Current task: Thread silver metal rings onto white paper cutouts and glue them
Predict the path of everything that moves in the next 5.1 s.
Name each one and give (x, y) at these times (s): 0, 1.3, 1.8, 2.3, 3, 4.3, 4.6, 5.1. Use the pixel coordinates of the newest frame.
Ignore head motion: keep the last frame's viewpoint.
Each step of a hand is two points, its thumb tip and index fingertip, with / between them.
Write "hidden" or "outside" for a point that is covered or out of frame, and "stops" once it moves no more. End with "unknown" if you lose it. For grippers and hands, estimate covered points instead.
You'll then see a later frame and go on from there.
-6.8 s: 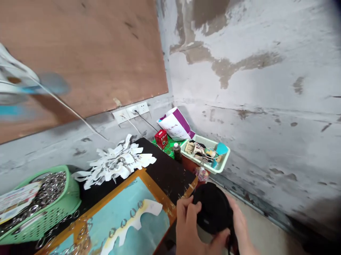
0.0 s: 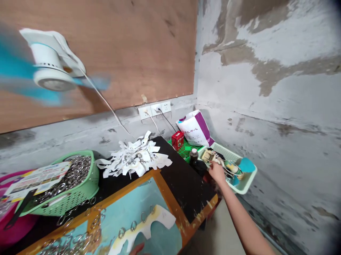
clear bottle of tea with purple label: (194, 159) (230, 160) (237, 188) (235, 216) outside hidden hidden outside
white bottle cap: (194, 151) (251, 128) (257, 144) (251, 172) outside hidden hidden hidden
right hand: (207, 167)/(206, 162) (248, 135)/(242, 138) (255, 164)/(243, 150) (247, 201)/(234, 173) (255, 243)/outside unknown

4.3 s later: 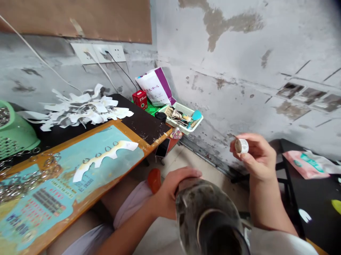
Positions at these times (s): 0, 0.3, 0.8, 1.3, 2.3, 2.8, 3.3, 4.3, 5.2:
clear bottle of tea with purple label: hidden (212, 225) (197, 183) (191, 171) (194, 171) (195, 174) (198, 171) (191, 188) (189, 203)
white bottle cap: (241, 146) (235, 148) (230, 155) (225, 163) (218, 164) (227, 161) (219, 160) (209, 158) (210, 163)
right hand: (240, 154)/(238, 138) (235, 156)/(232, 140) (233, 162)/(226, 146) (225, 174)/(220, 155) (220, 174)/(214, 157) (232, 171)/(221, 153) (223, 168)/(215, 153) (214, 157)/(204, 151) (217, 165)/(204, 159)

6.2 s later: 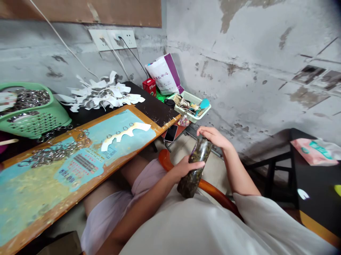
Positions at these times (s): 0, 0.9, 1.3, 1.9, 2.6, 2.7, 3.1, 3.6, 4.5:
clear bottle of tea with purple label: (195, 166) (193, 165) (182, 155) (185, 157) (186, 157) (186, 156) (183, 155) (187, 156) (195, 156)
white bottle cap: (204, 135) (201, 130) (178, 121) (181, 121) (178, 124) (177, 125) hidden hidden hidden
left hand: (203, 163)/(201, 163) (195, 156)/(202, 160) (176, 142)/(189, 146) (176, 141)/(193, 144) (177, 141)/(193, 145) (176, 142)/(192, 145) (170, 142)/(187, 145) unknown
right hand: (200, 132)/(197, 137) (207, 126)/(199, 126) (202, 150)/(199, 147) (205, 142)/(204, 147) (221, 127)/(217, 134) (228, 125)/(222, 133) (215, 130)/(213, 137) (208, 135)/(206, 133) (210, 137)/(205, 135)

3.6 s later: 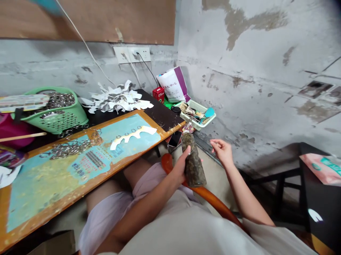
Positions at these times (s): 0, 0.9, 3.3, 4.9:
clear bottle of tea with purple label: (190, 160) (197, 160) hidden hidden

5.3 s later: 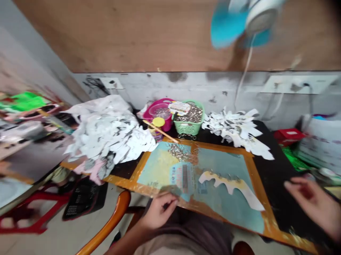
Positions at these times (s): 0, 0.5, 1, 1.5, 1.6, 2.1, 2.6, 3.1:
plain white scalloped cutout: hidden (117, 149) (151, 163) (155, 175) (156, 176) (158, 170) (158, 165) (163, 178)
long wooden glue brush: (161, 132) (161, 132) (158, 132) (164, 116) (158, 119) (168, 118) (204, 152) (206, 173)
left hand: (176, 199)/(176, 206) (123, 154)/(125, 152) (151, 175)/(153, 174) (154, 153)/(154, 150) (156, 160)/(157, 156) (160, 192)/(159, 177) (158, 183)/(161, 186) (158, 174)/(164, 168)

